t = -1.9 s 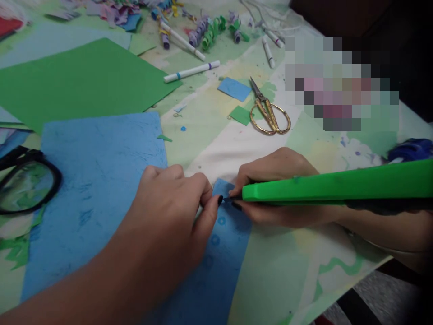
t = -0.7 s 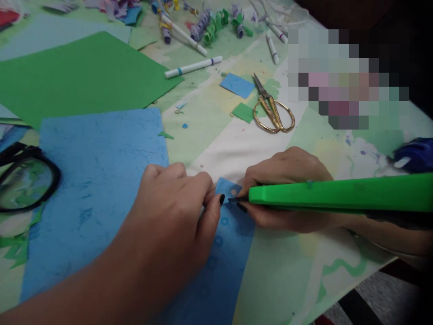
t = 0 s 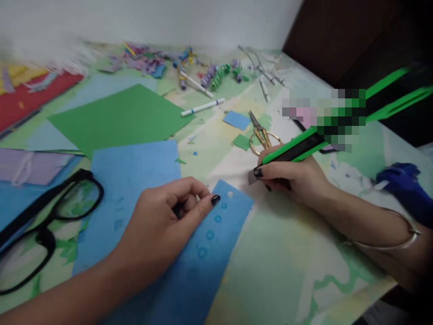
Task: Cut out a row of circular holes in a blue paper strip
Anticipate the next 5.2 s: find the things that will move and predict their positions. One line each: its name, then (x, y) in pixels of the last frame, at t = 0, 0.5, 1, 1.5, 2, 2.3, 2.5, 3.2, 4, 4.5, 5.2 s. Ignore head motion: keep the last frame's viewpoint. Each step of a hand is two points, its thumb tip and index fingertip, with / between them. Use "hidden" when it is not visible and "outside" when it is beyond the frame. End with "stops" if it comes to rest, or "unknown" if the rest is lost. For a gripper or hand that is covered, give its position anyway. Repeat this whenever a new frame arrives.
blue paper strip with circles: (202, 257) (164, 133) (200, 160) (206, 149) (201, 152) (199, 151) (200, 152) (197, 152) (196, 151) (200, 152) (203, 154)
green utility knife: (342, 123) (361, 179) (384, 191) (333, 233) (332, 238) (331, 239) (327, 241) (327, 240) (315, 239) (273, 249) (278, 247)
left hand: (213, 196)/(211, 206) (157, 189)/(172, 169) (211, 207)/(209, 193) (213, 197)/(196, 186) (224, 206)/(212, 171) (228, 212)/(220, 178) (225, 208)/(213, 172) (228, 208)/(235, 185) (223, 197)/(217, 177) (235, 204)/(224, 199) (229, 204)/(220, 198)
right hand: (258, 172)/(267, 182) (258, 152)/(241, 144) (257, 172)/(258, 167) (239, 204)/(250, 184) (235, 215)/(249, 194) (236, 219)/(249, 195) (237, 216)/(249, 195) (235, 215)/(248, 194) (234, 200)/(249, 186) (235, 201)/(243, 197) (235, 204)/(240, 200)

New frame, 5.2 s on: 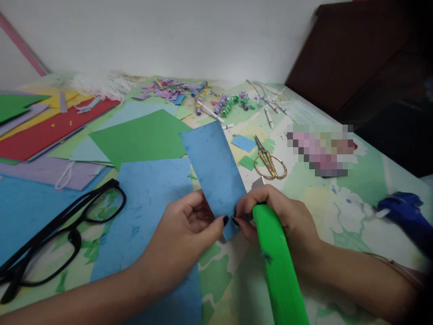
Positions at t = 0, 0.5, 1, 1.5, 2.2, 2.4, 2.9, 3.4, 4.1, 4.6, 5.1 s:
blue paper strip with circles: (215, 173) (211, 172) (198, 170) (201, 167) (242, 235) (241, 231) (237, 232) (243, 239) (252, 250) (199, 245) (245, 261)
green utility knife: (279, 264) (294, 252) (291, 249) (310, 234) (303, 236) (297, 238) (295, 228) (310, 243) (317, 254) (351, 255) (345, 202)
left hand: (235, 219)/(228, 212) (230, 209)/(224, 199) (224, 205)/(215, 207) (215, 204)/(208, 222) (209, 184)/(209, 155) (210, 187)/(206, 161) (217, 191)/(206, 169) (223, 205)/(215, 176) (227, 216)/(220, 188) (191, 183)/(191, 163) (217, 211)/(217, 198)
right hand: (240, 220)/(245, 216) (245, 205)/(257, 198) (246, 191)/(256, 188) (248, 190)/(259, 183) (241, 198)/(255, 181) (238, 194)/(254, 179) (233, 195)/(248, 180) (235, 204)/(250, 186) (241, 208)/(253, 190) (255, 202)/(262, 196) (264, 173)/(258, 174)

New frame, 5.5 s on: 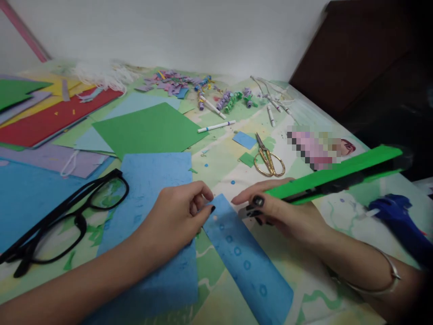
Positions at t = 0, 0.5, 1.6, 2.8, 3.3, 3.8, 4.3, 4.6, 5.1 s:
blue paper strip with circles: (245, 257) (249, 255) (247, 251) (247, 250) (246, 242) (245, 241) (245, 240) (246, 241) (242, 231)
green utility knife: (332, 177) (298, 185) (297, 195) (300, 201) (298, 203) (297, 201) (297, 201) (304, 221) (303, 199)
left hand: (213, 207)/(214, 205) (213, 214)/(212, 206) (216, 214)/(213, 206) (216, 209)/(214, 204) (215, 213)/(218, 197) (220, 213)/(222, 201) (219, 212)/(223, 200) (219, 214)/(219, 201) (224, 209)/(220, 207)
right hand: (247, 196)/(233, 201) (228, 225)/(226, 224) (230, 225)/(225, 224) (230, 225)/(225, 227) (230, 227)/(225, 226) (232, 225)/(227, 224) (234, 226)/(230, 226) (233, 225)/(229, 226) (233, 223)/(230, 224)

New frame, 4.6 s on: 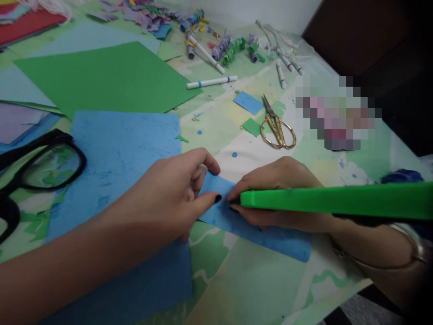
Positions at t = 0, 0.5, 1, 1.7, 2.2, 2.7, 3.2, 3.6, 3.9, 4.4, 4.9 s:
blue paper strip with circles: (252, 224) (248, 213) (246, 211) (235, 202) (237, 202) (236, 201) (236, 201) (235, 201) (236, 201) (237, 188) (235, 187)
green utility knife: (337, 201) (339, 172) (335, 174) (345, 177) (341, 174) (344, 174) (343, 175) (340, 175) (341, 176) (343, 204) (340, 171)
left hand: (218, 193)/(217, 176) (224, 187)/(218, 184) (222, 188)/(217, 184) (216, 194)/(209, 193) (223, 193)/(225, 195) (220, 191)/(223, 192) (220, 191)/(225, 190) (222, 190)/(226, 191) (219, 191)/(224, 192) (218, 194)/(223, 196) (222, 196)/(223, 198)

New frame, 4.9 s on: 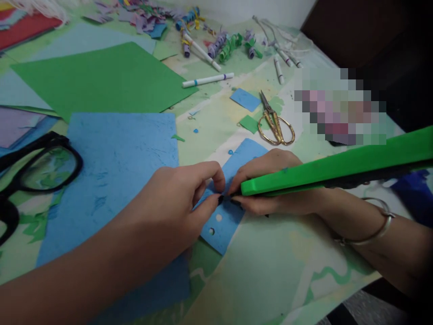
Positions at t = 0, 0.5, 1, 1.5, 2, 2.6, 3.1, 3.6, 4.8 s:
blue paper strip with circles: (232, 185) (232, 185) (231, 185) (231, 185) (227, 187) (227, 186) (226, 185) (223, 189) (216, 191)
green utility knife: (337, 166) (341, 168) (340, 173) (343, 174) (342, 172) (342, 174) (345, 179) (344, 168) (358, 157)
left hand: (218, 195)/(220, 196) (217, 196)/(222, 196) (218, 195)/(220, 198) (217, 196)/(221, 196) (218, 191)/(221, 187) (224, 188)/(225, 184) (221, 190)/(224, 187) (218, 195)/(221, 193) (211, 157)/(199, 141)
right hand: (233, 201)/(230, 199) (235, 202)/(233, 201) (233, 200)/(231, 201) (233, 200)/(230, 200) (236, 199)/(230, 200) (237, 198)/(232, 198) (235, 198)/(230, 200) (238, 199)/(230, 199) (241, 206)/(233, 202)

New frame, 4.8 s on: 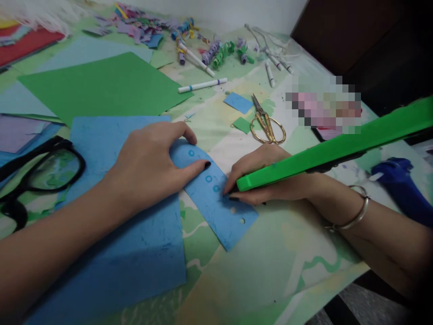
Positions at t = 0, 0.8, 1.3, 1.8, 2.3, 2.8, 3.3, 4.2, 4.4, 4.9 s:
blue paper strip with circles: (211, 188) (215, 202) (213, 187) (208, 197) (208, 198) (207, 200) (208, 201) (200, 234) stops
green utility knife: (333, 150) (320, 148) (331, 155) (326, 155) (324, 154) (327, 161) (323, 162) (329, 161) (325, 163) (325, 160)
left hand: (205, 156)/(195, 142) (222, 184)/(235, 158) (218, 179)/(222, 151) (218, 184)/(204, 171) (219, 185)/(206, 172) (214, 186)/(198, 183) (212, 190)/(198, 185) (217, 190)/(186, 207) stops
right hand: (233, 200)/(227, 197) (235, 193)/(230, 194) (232, 195)/(230, 195) (235, 194)/(231, 195) (236, 194)/(232, 193) (234, 197)/(231, 195) (237, 192)/(233, 195) stops

